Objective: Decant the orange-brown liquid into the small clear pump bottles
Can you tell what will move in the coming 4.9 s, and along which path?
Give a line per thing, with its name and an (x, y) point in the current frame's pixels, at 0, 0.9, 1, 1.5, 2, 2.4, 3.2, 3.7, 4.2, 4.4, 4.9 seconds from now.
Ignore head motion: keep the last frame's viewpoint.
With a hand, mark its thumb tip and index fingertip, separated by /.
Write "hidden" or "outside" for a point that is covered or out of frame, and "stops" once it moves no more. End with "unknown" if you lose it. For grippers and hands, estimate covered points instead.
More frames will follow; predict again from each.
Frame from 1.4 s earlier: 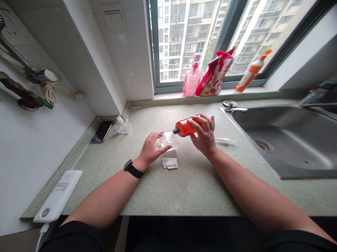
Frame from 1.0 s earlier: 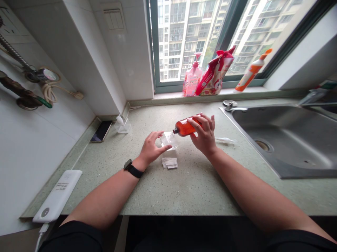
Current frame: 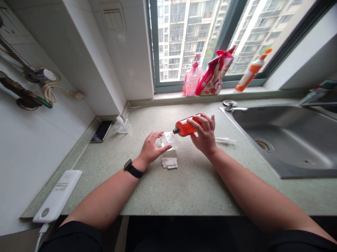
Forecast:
orange-brown bottle: (187, 126) (188, 126) (188, 126) (188, 126) (187, 126) (187, 126) (188, 126) (201, 120) (221, 115) (216, 119) (213, 121)
right hand: (192, 130)/(187, 119) (192, 130)/(187, 120) (192, 130)/(187, 120) (193, 130)/(187, 120) (193, 130)/(186, 120) (192, 130)/(186, 120) (191, 132)/(188, 119) (194, 128)/(204, 116) (212, 120)/(224, 112) (208, 123)/(218, 115) (206, 126)/(215, 116)

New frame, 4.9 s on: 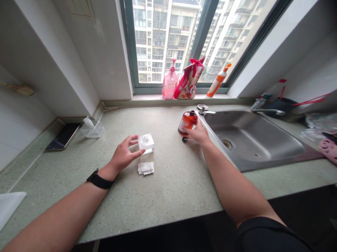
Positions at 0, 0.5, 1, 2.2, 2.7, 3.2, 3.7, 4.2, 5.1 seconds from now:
folded white tissue: (146, 168) (146, 168) (145, 169) (154, 139) (154, 140) (156, 139) (152, 139) (154, 138) (154, 160)
left hand: (145, 151)/(139, 139) (144, 150)/(139, 138) (144, 150)/(139, 138) (147, 156)/(144, 140) (148, 157)/(144, 140) (148, 156)/(143, 140) (148, 157)/(144, 140) (148, 157)/(144, 140) (147, 154)/(140, 140)
right hand: (182, 128)/(189, 118) (181, 129)/(179, 129) (150, 166)/(148, 162) (156, 143)/(150, 141) (156, 147)/(150, 145) (160, 143)/(154, 141) (156, 143)/(148, 143) (158, 143)/(149, 143) (157, 159)/(154, 160)

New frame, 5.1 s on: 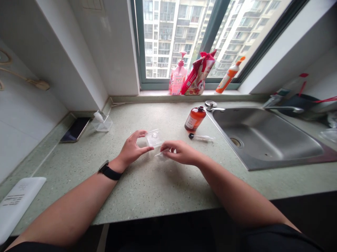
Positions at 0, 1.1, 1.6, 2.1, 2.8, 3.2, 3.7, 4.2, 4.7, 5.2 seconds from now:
white pump head with tube: (205, 139) (204, 138) (194, 130) (173, 134) (170, 134) (170, 132) (156, 134) stops
right hand: (164, 154)/(161, 154) (204, 143)/(204, 137) (193, 136)/(191, 132) (172, 139)/(173, 134) (168, 139)/(169, 132) (169, 137)/(169, 130) (158, 138)/(157, 125) (159, 138)/(154, 127) (169, 137)/(165, 122) (171, 137)/(167, 122)

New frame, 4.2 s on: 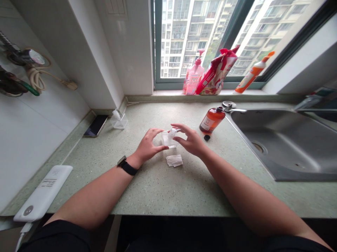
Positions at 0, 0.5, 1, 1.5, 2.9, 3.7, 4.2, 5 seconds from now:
small clear square bottle: (168, 141) (169, 141) (169, 141) (169, 141) (169, 140) (240, 117) (227, 124) (217, 125)
white pump head with tube: (172, 133) (171, 132) (173, 133) (172, 133) (174, 136) (270, 104) (234, 115) (224, 116)
right hand: (174, 138)/(170, 127) (184, 137)/(181, 122) (186, 138)/(182, 122) (183, 138)/(179, 125) (169, 140)/(169, 135) (250, 112)/(245, 106) (227, 118)/(226, 116) (216, 118)/(215, 115)

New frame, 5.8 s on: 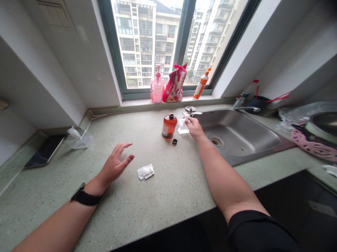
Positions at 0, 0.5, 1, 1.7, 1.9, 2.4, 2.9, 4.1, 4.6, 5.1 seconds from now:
small clear pump bottle: (78, 139) (78, 139) (76, 140) (105, 135) (125, 144) (134, 151) (135, 150) (133, 147) (134, 147) (133, 149)
left hand: (133, 156)/(132, 145) (126, 149)/(126, 143) (84, 137)/(59, 132) (111, 142)/(94, 130) (130, 152)/(116, 137) (141, 160)/(130, 145) (138, 159)/(128, 145) (137, 158)/(126, 142) (137, 158)/(126, 142) (135, 157)/(128, 144)
right hand: (184, 120)/(183, 118) (187, 120)/(190, 115) (159, 145)/(154, 145) (153, 146)/(150, 146) (145, 146)/(143, 141) (135, 149)/(141, 146) (139, 148)/(138, 142) stops

